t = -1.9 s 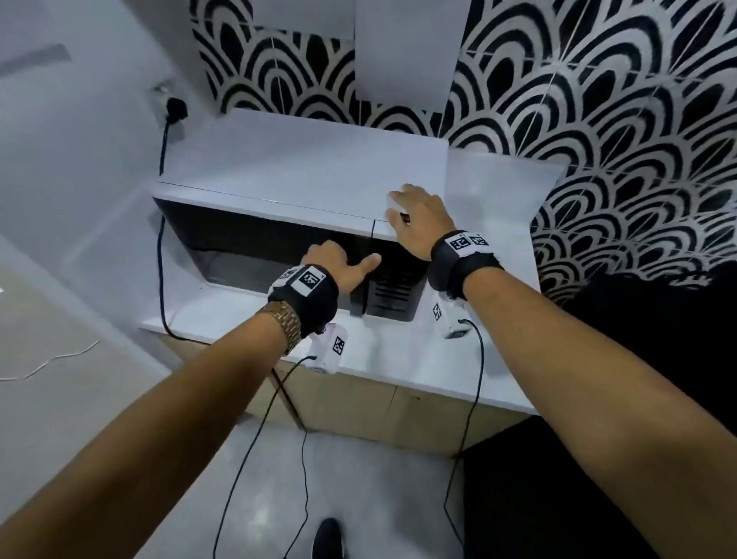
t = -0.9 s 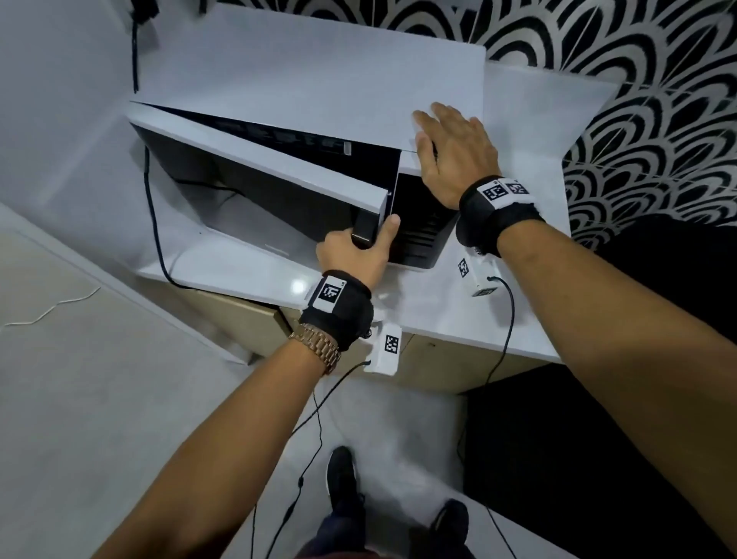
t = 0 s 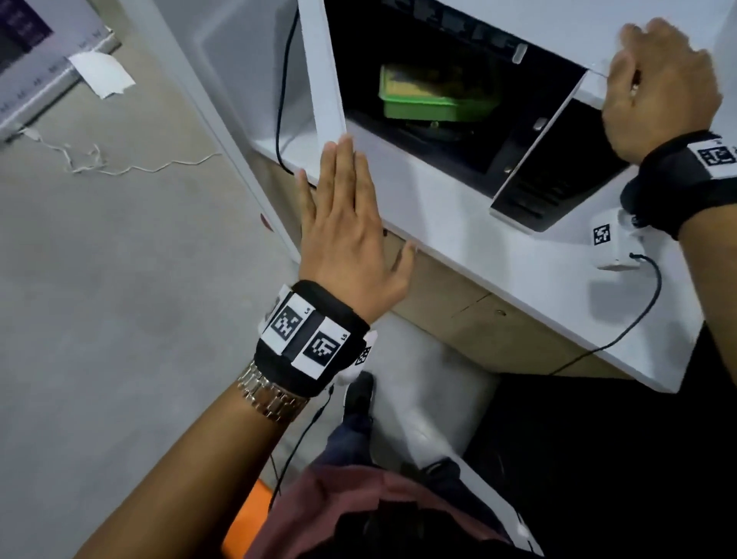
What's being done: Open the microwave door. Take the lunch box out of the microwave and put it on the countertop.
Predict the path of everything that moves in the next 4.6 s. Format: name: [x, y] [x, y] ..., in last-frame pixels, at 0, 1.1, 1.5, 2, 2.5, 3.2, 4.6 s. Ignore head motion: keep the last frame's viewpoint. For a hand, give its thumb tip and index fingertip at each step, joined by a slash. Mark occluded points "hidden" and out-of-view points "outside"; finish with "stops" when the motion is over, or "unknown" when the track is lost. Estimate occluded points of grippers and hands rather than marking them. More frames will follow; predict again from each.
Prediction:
microwave door with dark window: [324, 98] [207, 110] stops
green and yellow lunch box: [438, 92] [438, 92] [438, 92] [437, 94] [430, 100] [423, 107] [432, 218]
left hand: [412, 236]/[355, 150] [350, 188]/[319, 135] [413, 146]/[402, 111] [415, 73]/[377, 66] [408, 74]/[367, 86] [364, 70]/[359, 79] [377, 174]/[381, 170]
right hand: [627, 52]/[628, 44] [631, 57]/[622, 44] [611, 57]/[631, 33] [611, 60]/[630, 32] [613, 59]/[632, 33] [452, 131]/[458, 107] [447, 259]/[494, 233]

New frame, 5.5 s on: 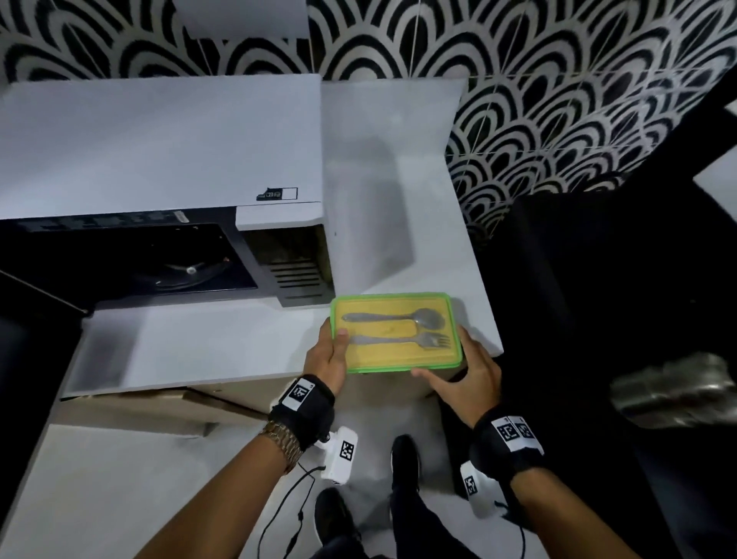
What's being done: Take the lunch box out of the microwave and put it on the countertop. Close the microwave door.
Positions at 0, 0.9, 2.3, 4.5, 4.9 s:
microwave door with dark window: [25, 369] [25, 369] [25, 369] [41, 328] [69, 320]
green and yellow lunch box: [396, 332] [418, 242] [416, 195] hidden [393, 215]
left hand: [339, 327]/[341, 313] [371, 244]/[364, 241] [383, 206]/[353, 199] outside outside
right hand: [412, 374]/[454, 324] [428, 274]/[466, 243] [430, 238]/[466, 212] [209, 236]/[223, 200] [223, 233]/[226, 196]

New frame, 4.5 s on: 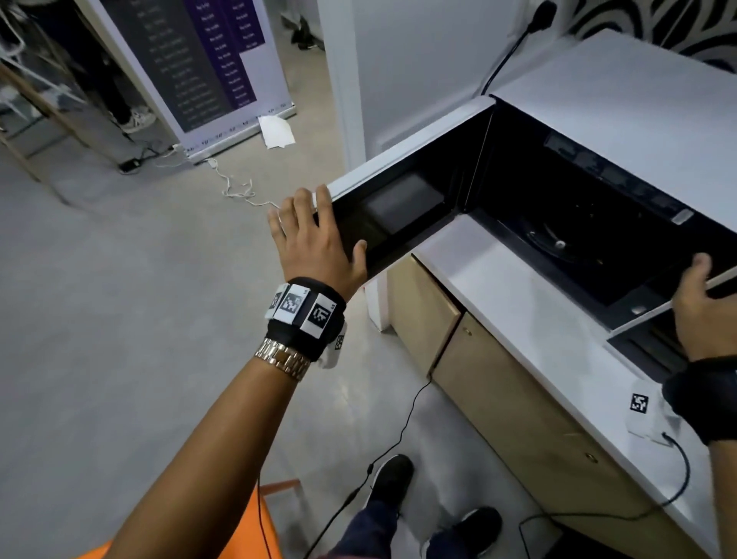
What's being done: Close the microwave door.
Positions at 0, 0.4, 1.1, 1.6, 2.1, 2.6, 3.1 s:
microwave door with dark window: [403, 190] [429, 201] [518, 212] [558, 204] stops
left hand: [362, 246]/[321, 192] [407, 289]/[374, 227] [597, 344]/[592, 275] [668, 333]/[700, 255] [675, 327]/[726, 237] [683, 329]/[734, 232] [696, 327]/outside
right hand: [665, 245]/[707, 225] [715, 260]/outside [736, 269]/outside outside [727, 266]/outside [729, 265]/outside [735, 260]/outside

